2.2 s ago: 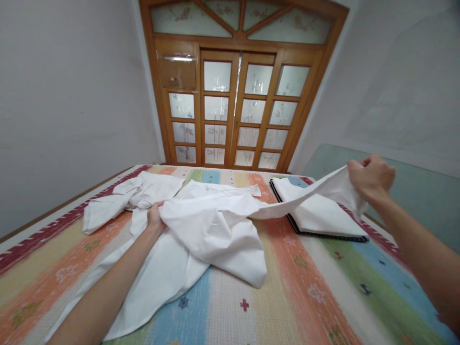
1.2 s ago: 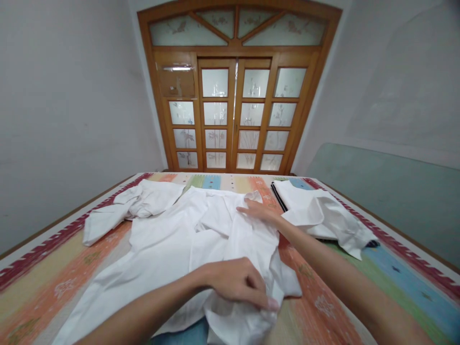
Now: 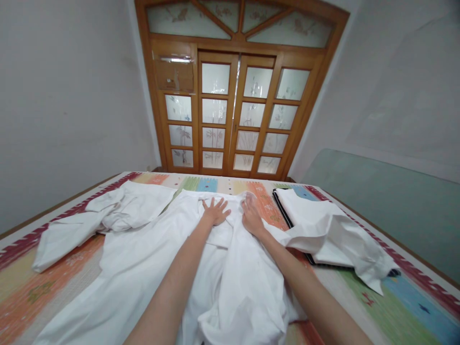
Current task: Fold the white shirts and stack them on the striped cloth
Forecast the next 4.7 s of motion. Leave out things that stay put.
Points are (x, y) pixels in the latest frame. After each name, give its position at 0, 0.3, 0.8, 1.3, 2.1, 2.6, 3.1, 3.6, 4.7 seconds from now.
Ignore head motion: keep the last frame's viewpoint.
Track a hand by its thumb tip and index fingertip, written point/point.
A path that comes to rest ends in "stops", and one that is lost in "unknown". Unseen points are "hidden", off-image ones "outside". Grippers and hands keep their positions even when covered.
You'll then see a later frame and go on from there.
white button-up shirt: (212, 259) (210, 260) (211, 262) (213, 257) (214, 257) (210, 266) (205, 277) (204, 277) (216, 265)
left hand: (230, 210)/(228, 202) (229, 209)/(229, 201) (231, 211)/(235, 207) (227, 205)/(225, 200) (221, 207)/(225, 201) (224, 211)/(230, 204) (234, 247)/(243, 245) (231, 242)/(239, 235) (237, 240)/(245, 227)
right hand: (244, 214)/(238, 201) (238, 218)/(229, 209) (250, 208)/(242, 209) (261, 219)/(264, 221) (278, 236)/(274, 235) (294, 299)/(285, 269) (301, 332)/(287, 311) (273, 324)/(265, 283) (313, 290)/(305, 268)

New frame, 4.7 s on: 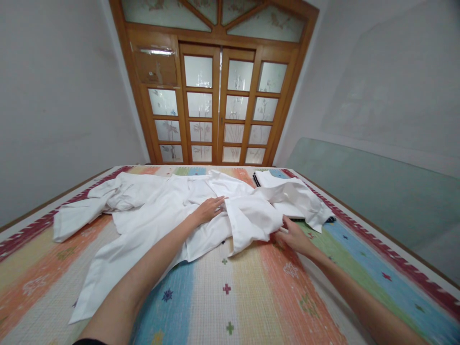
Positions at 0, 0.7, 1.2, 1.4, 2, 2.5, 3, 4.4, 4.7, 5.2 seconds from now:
white button-up shirt: (205, 228) (207, 217) (204, 222) (205, 219) (205, 225) (205, 224) (205, 230) (209, 224) (209, 232) (208, 234)
left hand: (222, 210)/(227, 201) (213, 233)/(215, 232) (209, 241)/(211, 247) (202, 225)/(202, 231) (207, 248)/(219, 242) (195, 243)/(212, 230) (199, 257)/(200, 265) (204, 242)/(208, 241) (203, 228)/(205, 224) (198, 214)/(199, 217)
right hand: (272, 231)/(269, 220) (277, 244)/(273, 227) unknown

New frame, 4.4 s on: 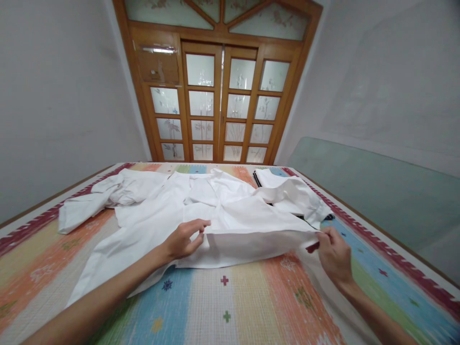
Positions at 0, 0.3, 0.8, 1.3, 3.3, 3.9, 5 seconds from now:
white button-up shirt: (208, 218) (209, 227) (208, 229) (208, 229) (207, 242) (198, 245) (197, 233)
left hand: (203, 235)/(207, 234) (202, 223)/(205, 219) (198, 210)/(199, 213) (211, 195)/(210, 199) (213, 194)/(214, 192) (207, 221)/(212, 220) (197, 195)/(195, 199)
right hand: (316, 232)/(316, 240) (298, 244)/(300, 242) (307, 249)/(309, 254) (287, 256)/(286, 256) (292, 234)/(297, 239) (223, 187)/(223, 186) (225, 192)/(225, 186)

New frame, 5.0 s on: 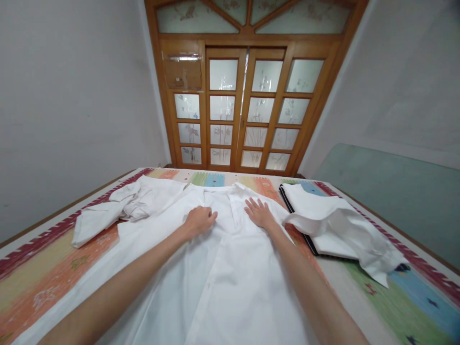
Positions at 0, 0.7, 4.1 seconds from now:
white button-up shirt: (212, 259) (218, 249) (209, 264)
left hand: (215, 214)/(211, 217) (228, 200)/(224, 193) unknown
right hand: (246, 209)/(246, 201) (245, 212)/(246, 203) (259, 201)/(259, 206)

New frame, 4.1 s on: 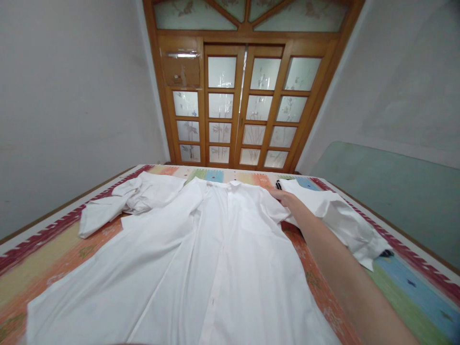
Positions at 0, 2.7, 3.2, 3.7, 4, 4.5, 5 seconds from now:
white button-up shirt: (208, 254) (211, 251) (216, 245) (216, 241) (220, 241) stops
right hand: (257, 195)/(257, 200) (242, 190)/(242, 189) (241, 195)/(249, 189) (242, 191)/(251, 187) (249, 194)/(250, 192) (251, 190)/(252, 193) (253, 188)/(252, 192)

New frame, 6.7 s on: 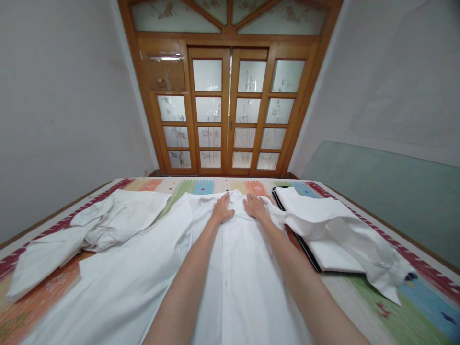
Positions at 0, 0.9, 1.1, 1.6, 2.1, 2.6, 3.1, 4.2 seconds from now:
white button-up shirt: (216, 264) (214, 273) (214, 275) (213, 287) (204, 299) (203, 286) (204, 280) (211, 278)
left hand: (232, 212)/(231, 196) (229, 206)/(226, 193) (228, 205)/(223, 194) (219, 213)/(215, 206) (173, 206)/(171, 203) (166, 224)/(161, 220) (169, 199)/(169, 203) (171, 217)/(168, 220)
right hand: (245, 200)/(247, 195) (246, 287)/(245, 252) (257, 319)/(252, 270) (277, 343)/(269, 292) (255, 283)/(262, 282) (220, 226)/(222, 215) (219, 227)/(222, 217) (225, 228)/(212, 216)

